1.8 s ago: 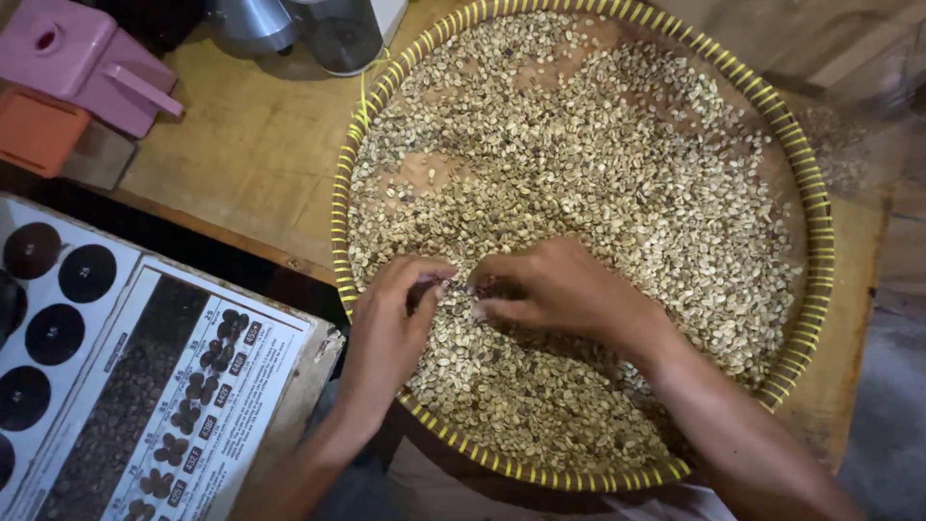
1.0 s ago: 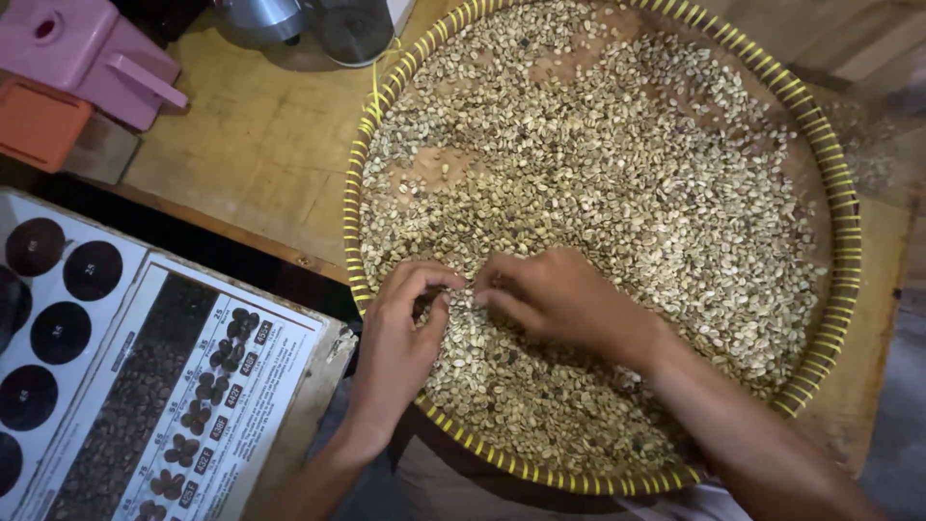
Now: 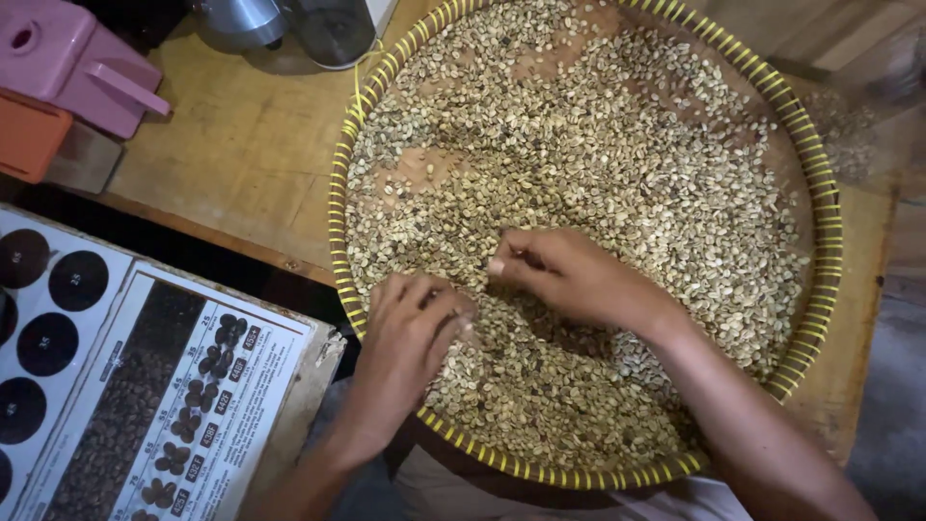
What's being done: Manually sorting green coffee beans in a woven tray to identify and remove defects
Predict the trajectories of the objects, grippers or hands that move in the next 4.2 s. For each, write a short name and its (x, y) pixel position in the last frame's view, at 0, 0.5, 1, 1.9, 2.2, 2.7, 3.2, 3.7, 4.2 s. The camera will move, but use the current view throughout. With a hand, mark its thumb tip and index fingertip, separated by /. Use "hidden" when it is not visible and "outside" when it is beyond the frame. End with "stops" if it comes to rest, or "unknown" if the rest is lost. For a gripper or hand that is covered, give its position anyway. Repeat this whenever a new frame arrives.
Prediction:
handful of defective coffee beans: hidden hidden hidden (658, 192) (658, 194) outside outside outside hidden
left hand: (471, 331)/(472, 312) (471, 323)/(476, 310) (475, 324)/(477, 299) (492, 318)/(493, 295) (491, 317)/(494, 298) (489, 314)/(488, 296) (480, 305)/(481, 286) stops
right hand: (496, 270)/(492, 284) (526, 339)/(511, 328) (492, 274)/(494, 275) (693, 127)/(658, 90) (670, 130)/(690, 162) outside outside outside outside

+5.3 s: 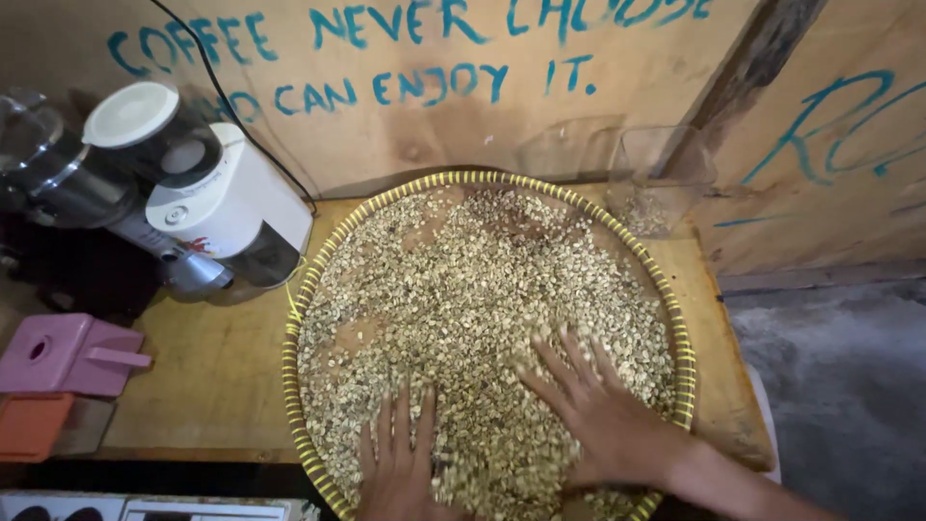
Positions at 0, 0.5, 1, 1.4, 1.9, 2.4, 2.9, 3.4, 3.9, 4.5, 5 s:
pile of green coffee beans: (485, 362) (478, 360) (481, 361) (476, 368) (474, 354) (471, 351) (464, 367) (474, 373) (475, 362) stops
left hand: (479, 519)/(428, 393) (392, 384)/(402, 291) (431, 370)/(441, 320) (390, 324)/(369, 295) (387, 246)/(374, 228) (417, 244)/(438, 245) (410, 332)/(433, 331) (375, 328)/(357, 297) (502, 365)/(474, 304) (404, 341)/(388, 295) (494, 518)/(442, 382)
right hand: (559, 492)/(515, 362) (524, 359)/(469, 280) (511, 348)/(472, 330) (509, 355)/(510, 296) (487, 296)/(504, 228) (440, 233)/(429, 227) (459, 339)/(435, 332) (436, 363)/(385, 307) (498, 427)/(486, 342) (467, 367)/(434, 320) (515, 516)/(481, 389)

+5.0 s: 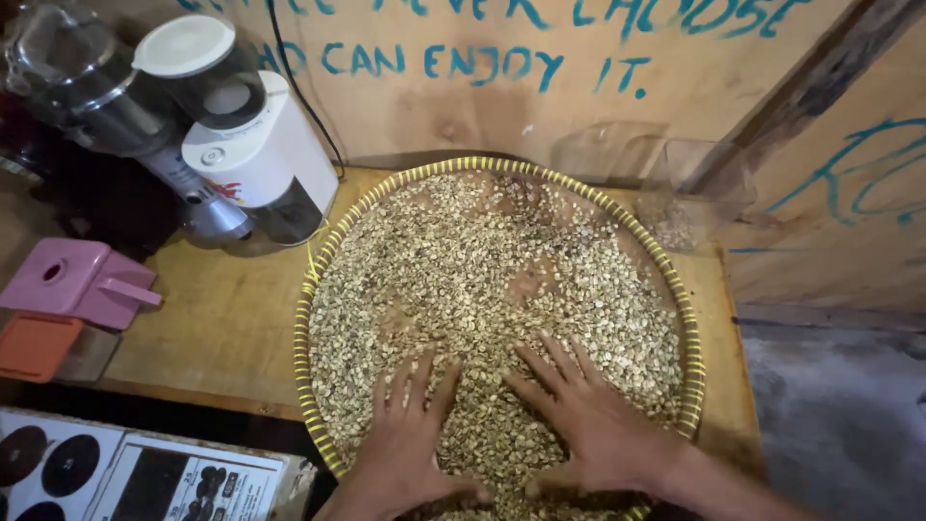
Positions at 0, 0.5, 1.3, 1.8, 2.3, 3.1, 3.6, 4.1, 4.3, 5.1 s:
pile of green coffee beans: (492, 344) (489, 346) (492, 352) (492, 344) (491, 344) (497, 354) (486, 352) (498, 351) (496, 349) (498, 364)
left hand: (495, 497)/(458, 359) (431, 365)/(437, 267) (447, 442)/(435, 349) (422, 450)/(396, 318) (423, 345)/(441, 251) (460, 439)/(479, 365) (418, 350)/(401, 283) (477, 311)/(487, 293) (486, 348)/(508, 306) (380, 319)/(363, 291)
right hand: (522, 496)/(498, 371) (508, 359)/(457, 274) (572, 456)/(554, 339) (566, 419)/(560, 290) (520, 327)/(478, 238) (501, 359)/(469, 332) (481, 349)/(457, 281) (555, 378)/(510, 348) (554, 363)/(538, 335) (542, 353)/(528, 329)

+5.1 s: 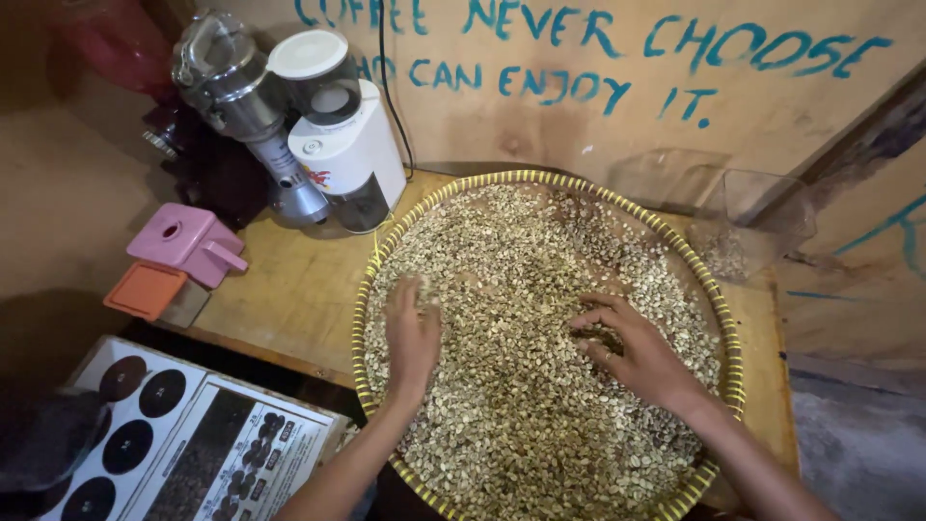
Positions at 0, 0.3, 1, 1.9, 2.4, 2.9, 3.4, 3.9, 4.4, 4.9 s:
left hand: (435, 301)/(423, 275) (518, 300)/(529, 286) (495, 237)/(505, 234) (421, 345)/(415, 323) (477, 299)/(497, 282) (592, 384)/(587, 325) (558, 492)/(513, 371) (480, 346)/(485, 255) (492, 365)/(526, 330) (521, 314)/(489, 266)
right hand: (581, 349)/(570, 325) (582, 347)/(574, 324) (581, 342)/(577, 321) (569, 267)/(569, 239) (540, 320)/(519, 307) (541, 346)/(561, 264) (555, 426)/(545, 334) (540, 353)/(522, 251) (552, 341)/(536, 302) (544, 405)/(553, 295)

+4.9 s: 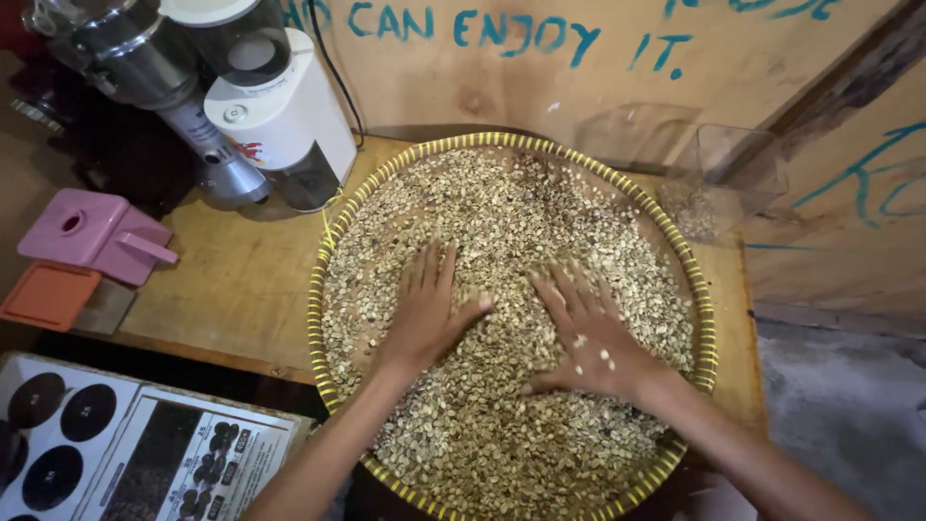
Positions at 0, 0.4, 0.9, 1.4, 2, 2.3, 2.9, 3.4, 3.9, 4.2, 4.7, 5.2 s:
left hand: (495, 300)/(456, 247) (532, 339)/(510, 280) (476, 395)/(473, 332) (487, 489)/(453, 331) (417, 347)/(435, 296) (419, 312)/(431, 286) (473, 263)/(452, 231) (477, 304)/(448, 261) (485, 292)/(471, 251) (452, 305)/(440, 267) (487, 359)/(469, 300) (450, 338)/(448, 292)
right hand: (523, 393)/(528, 274) (525, 324)/(515, 248) (558, 358)/(531, 320) (585, 471)/(566, 321) (585, 308)/(536, 261) (449, 357)/(453, 293) (506, 349)/(511, 279) (499, 298)/(505, 252) (523, 339)/(540, 278) (477, 347)/(474, 292) (502, 391)/(496, 317) (485, 419)/(473, 339)

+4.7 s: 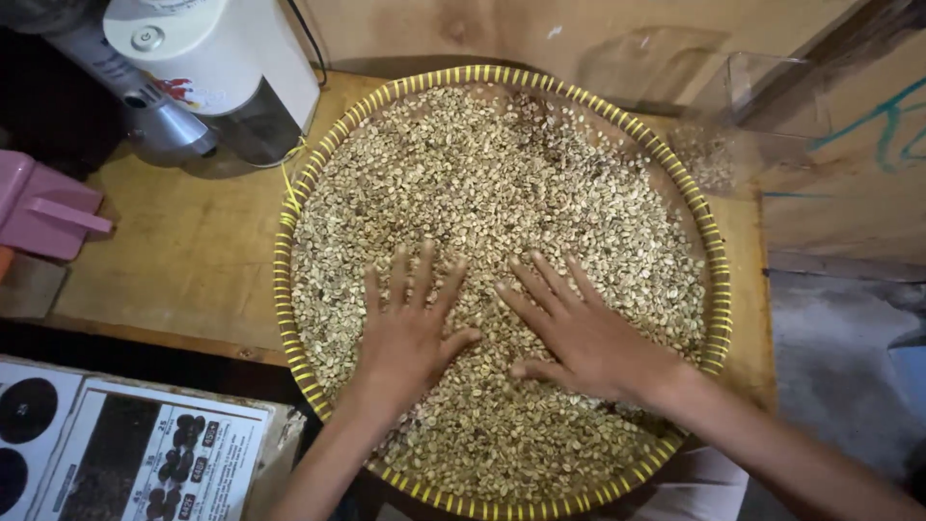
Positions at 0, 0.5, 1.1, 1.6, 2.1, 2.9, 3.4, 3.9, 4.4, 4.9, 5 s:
left hand: (484, 334)/(461, 266) (441, 311)/(437, 258) (441, 310)/(442, 272) (446, 330)/(464, 290) (482, 353)/(486, 318) (471, 334)/(477, 320) (505, 384)/(499, 348) (492, 363)/(496, 333) (498, 371)/(497, 325) stops
right hand: (503, 372)/(493, 286) (484, 404)/(467, 314) (472, 339)/(473, 325) (528, 245)/(507, 243) (497, 307)/(492, 300) (515, 427)/(495, 412) (530, 391)/(524, 374) (570, 332)/(565, 360) (524, 460)/(518, 448) (519, 473)/(512, 474) (519, 458)/(512, 456)

